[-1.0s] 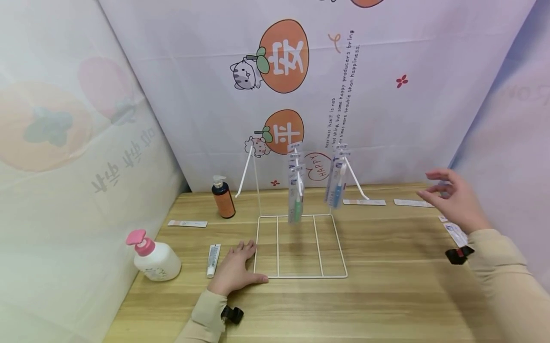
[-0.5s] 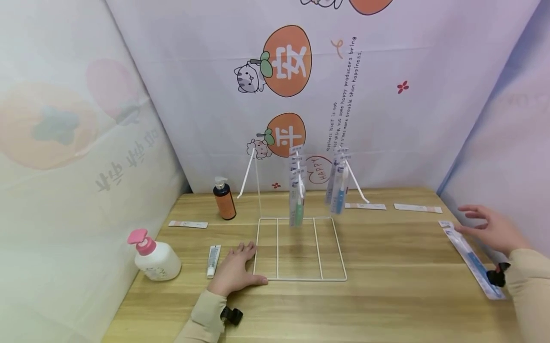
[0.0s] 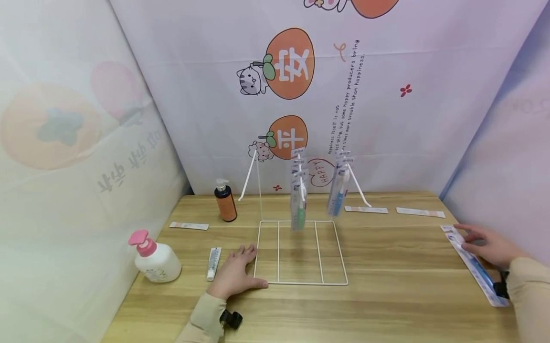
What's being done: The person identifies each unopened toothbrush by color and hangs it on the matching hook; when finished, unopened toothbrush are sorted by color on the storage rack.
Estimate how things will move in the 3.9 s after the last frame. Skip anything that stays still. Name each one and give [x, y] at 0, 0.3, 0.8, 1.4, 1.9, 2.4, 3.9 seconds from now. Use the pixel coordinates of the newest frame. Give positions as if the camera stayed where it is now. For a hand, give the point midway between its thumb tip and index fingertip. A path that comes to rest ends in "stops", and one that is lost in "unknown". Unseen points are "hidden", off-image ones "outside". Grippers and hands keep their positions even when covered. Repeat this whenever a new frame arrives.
packaged blue toothbrush: [474, 265] [474, 265] [475, 264] [482, 264] [467, 253] [435, 244] hidden
right hand: [461, 236] [459, 237] [459, 238] [462, 237] [454, 222] [410, 215] unknown

